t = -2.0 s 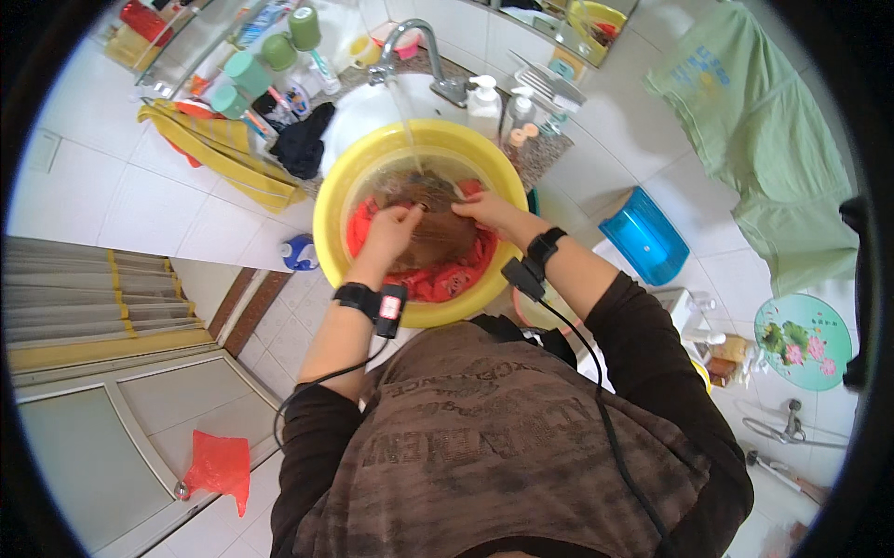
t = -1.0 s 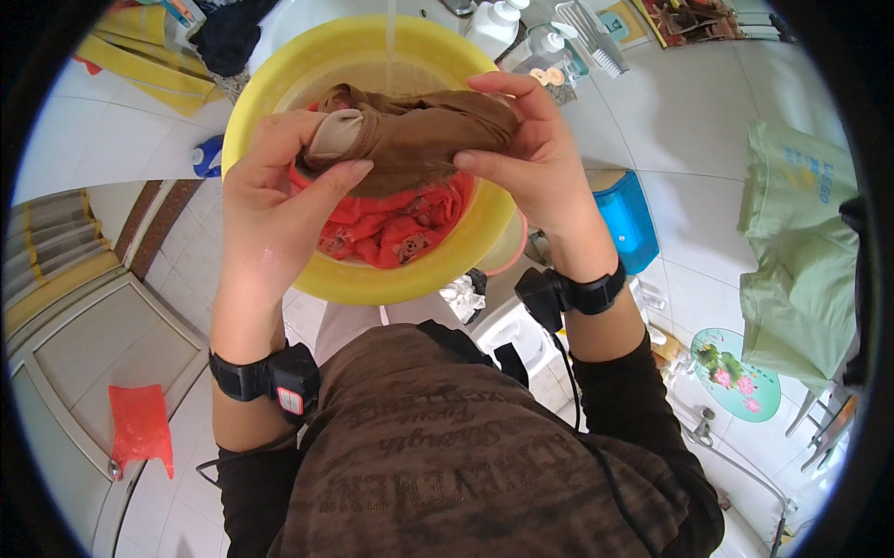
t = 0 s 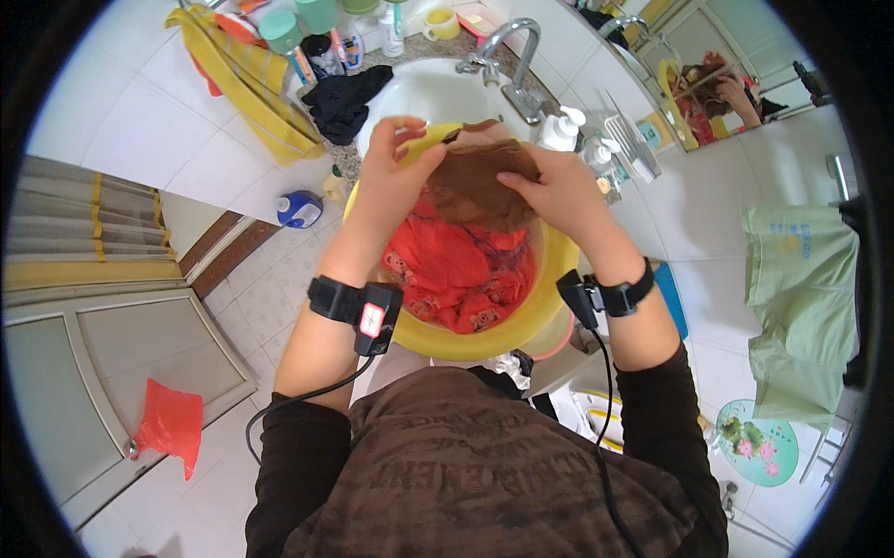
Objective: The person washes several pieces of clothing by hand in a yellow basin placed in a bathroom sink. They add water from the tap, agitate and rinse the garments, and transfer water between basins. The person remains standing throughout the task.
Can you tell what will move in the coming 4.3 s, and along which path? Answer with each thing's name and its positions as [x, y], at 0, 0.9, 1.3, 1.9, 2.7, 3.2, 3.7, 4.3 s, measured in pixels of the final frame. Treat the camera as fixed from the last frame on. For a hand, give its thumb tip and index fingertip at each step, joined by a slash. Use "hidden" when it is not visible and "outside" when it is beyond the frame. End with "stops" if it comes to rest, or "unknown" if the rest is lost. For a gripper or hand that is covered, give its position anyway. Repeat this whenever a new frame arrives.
brown garment: [478, 181] [471, 200] [466, 209] [465, 207] [467, 215] [456, 216] [474, 222] [465, 224]
left hand: [435, 152]/[423, 131] [470, 247]/[467, 188] [465, 257]/[459, 193] [450, 199]/[429, 192] [449, 187]/[434, 181] [467, 262]/[465, 204] [463, 254]/[466, 203] [451, 252]/[453, 212]
right hand: [505, 179]/[508, 155] [473, 224]/[488, 180] [465, 239]/[466, 196] [476, 217]/[481, 187] [481, 209]/[488, 184] [480, 233]/[469, 203] [515, 117]/[527, 104] [503, 123]/[519, 114]

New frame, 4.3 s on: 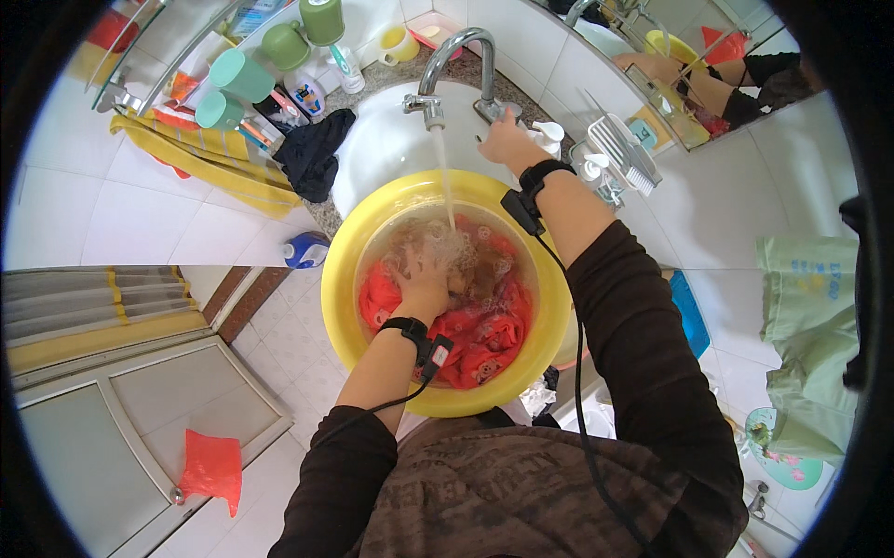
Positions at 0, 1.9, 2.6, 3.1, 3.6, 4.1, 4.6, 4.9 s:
brown garment: [455, 265] [489, 271] stops
orange plastic basin: hidden [298, 276] [381, 247] [325, 309] [245, 275] [324, 223] [338, 232] [355, 233]
left hand: [447, 294]/[443, 252] [327, 297]/[325, 291] [397, 267]/[397, 272] [310, 353]/[311, 352] [225, 358]/[227, 351] [235, 296]/[242, 279] [243, 307]/[251, 286] [256, 308]/[263, 288]
right hand: [481, 146]/[498, 130] [515, 352]/[520, 333] [519, 373]/[522, 362] [511, 362]/[511, 351] [496, 337]/[501, 322] [494, 150]/[503, 143] [482, 129]/[481, 133] [480, 110]/[478, 113]

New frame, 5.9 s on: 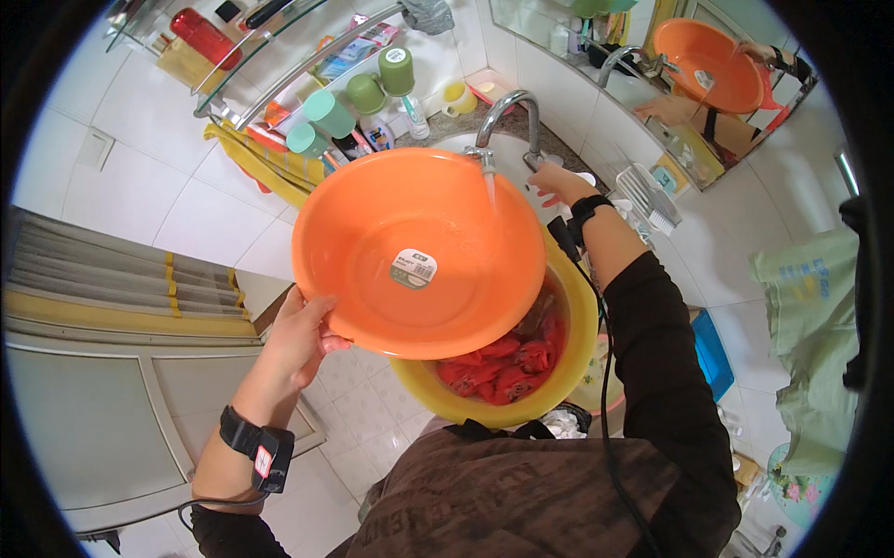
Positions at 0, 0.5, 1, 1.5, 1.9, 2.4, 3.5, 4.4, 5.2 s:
orange plastic basin: [418, 255] [418, 254] [418, 253] [417, 256] [399, 265] [410, 365] [630, 481] [629, 426] [641, 421]
left hand: [332, 294]/[336, 283] [328, 294]/[333, 284] [328, 293]/[333, 283] [327, 294]/[333, 283] [309, 289]/[318, 280] [317, 362]/[324, 341] [557, 438]/[556, 422] [334, 464]/[335, 457] [354, 453]/[356, 445]
right hand: [529, 181]/[532, 182] [528, 183]/[534, 188] [529, 184]/[533, 188] [528, 172]/[535, 170] [552, 250]/[548, 250] [513, 405]/[520, 381] [646, 525]/[654, 518] [653, 422]/[662, 413] [652, 415]/[652, 403]

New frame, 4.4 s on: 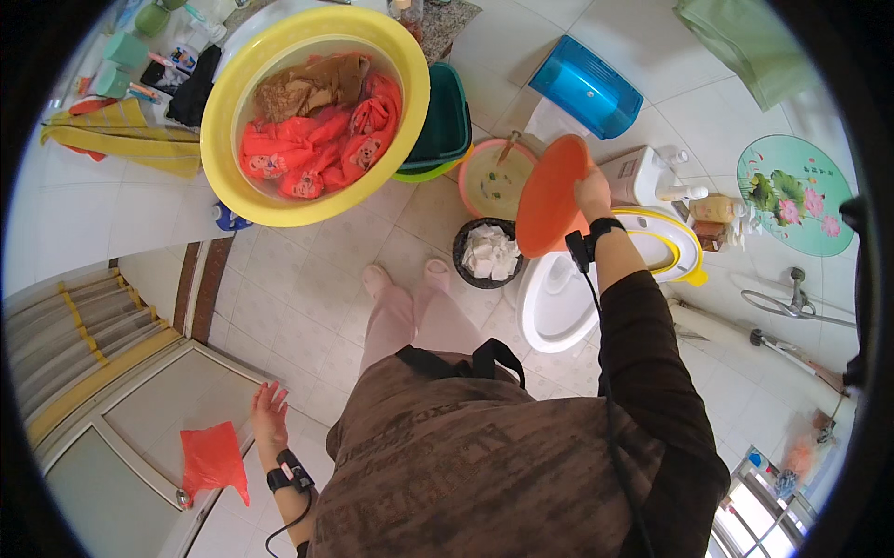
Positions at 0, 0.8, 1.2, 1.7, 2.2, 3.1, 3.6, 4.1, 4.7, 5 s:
orange plastic basin: [556, 195] [564, 180] [560, 178] [564, 185] [472, 208] [273, 288] [283, 300] [275, 294] [277, 232] [284, 222]
red plastic bucket: hidden hidden hidden hidden hidden [281, 164] [309, 152] [298, 207] [279, 237] [271, 251]
left hand: [264, 389]/[265, 383] [265, 357]/[268, 350] [259, 358]/[261, 350] [256, 356]/[261, 347] [275, 328]/[278, 321] [310, 333]/[311, 331] [323, 348]/[323, 349] [314, 342]/[314, 340] [302, 263]/[302, 260] [301, 247]/[303, 247]
right hand: [580, 180]/[585, 170] [573, 169]/[567, 159] [565, 164]/[560, 159] [575, 171]/[570, 159] [538, 208]/[536, 198] [337, 220]/[341, 221] [343, 155]/[343, 159] [330, 239]/[329, 238] [327, 242]/[324, 240] [334, 244]/[334, 238]

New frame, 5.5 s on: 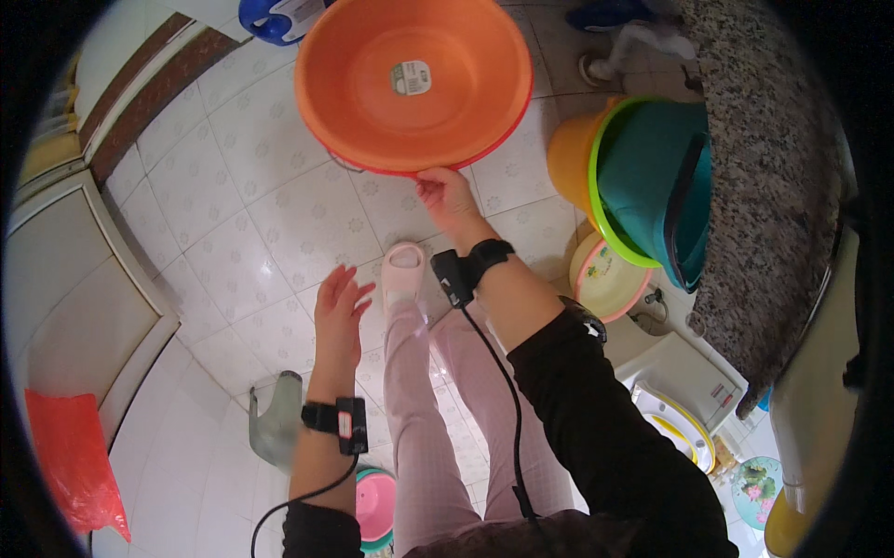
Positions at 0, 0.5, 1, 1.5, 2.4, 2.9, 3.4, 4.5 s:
orange plastic basin: [412, 78] [290, 243] [307, 182] [499, 125] [502, 77] [506, 72] [506, 72] hidden
red plastic bucket: [426, 167] [373, 229] [409, 150] [429, 165] [430, 105] [443, 130] [443, 130] hidden
left hand: [349, 280]/[343, 264] [312, 325]/[314, 318] [346, 287]/[337, 276] [393, 325]/[382, 308] [386, 344]/[385, 329] [378, 375]/[376, 357] [343, 422]/[332, 391] [791, 257]/[823, 159]
right hand: [421, 173]/[420, 165] [359, 309]/[353, 302] [394, 241]/[383, 231] [525, 226]/[528, 216] [521, 172]/[521, 160] [509, 179]/[503, 175] [615, 339]/[606, 330] [798, 225]/[817, 170]

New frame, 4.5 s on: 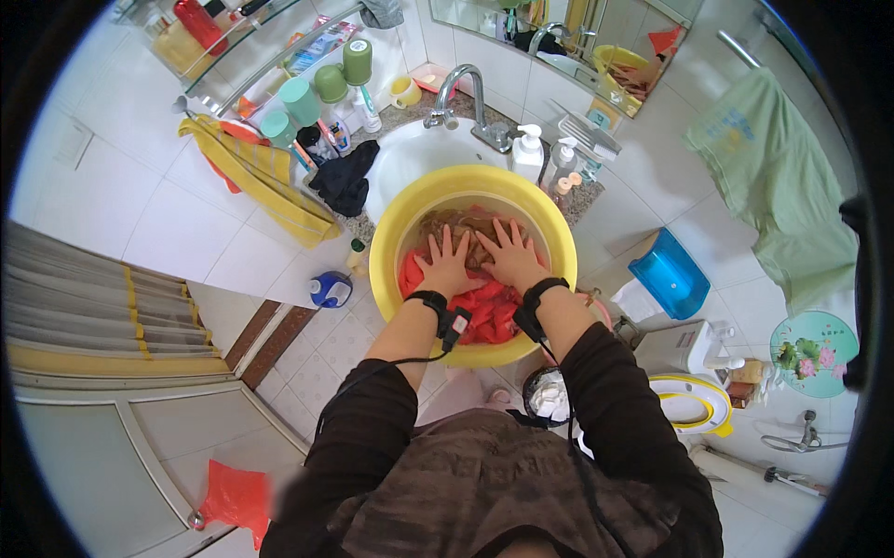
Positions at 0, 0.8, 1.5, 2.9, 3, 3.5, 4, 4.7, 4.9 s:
brown garment: [472, 237] [466, 231] [467, 249] [463, 246] [462, 241] [453, 242] [456, 248] [464, 259] [467, 252]
left hand: [480, 287]/[467, 233] [472, 298]/[435, 248] [484, 292]/[459, 238] [440, 228]/[440, 231] [467, 241]/[450, 243] [447, 235]/[447, 249] [425, 224]/[435, 221] [480, 272]/[457, 247] [475, 256]/[448, 241]
right hand: [484, 268]/[478, 234] [490, 200]/[483, 193] [479, 269]/[468, 239] [470, 235]/[482, 224] [473, 236]/[484, 213] [460, 239]/[463, 226] [451, 225]/[461, 221] [484, 253]/[478, 226] [478, 244]/[478, 223]

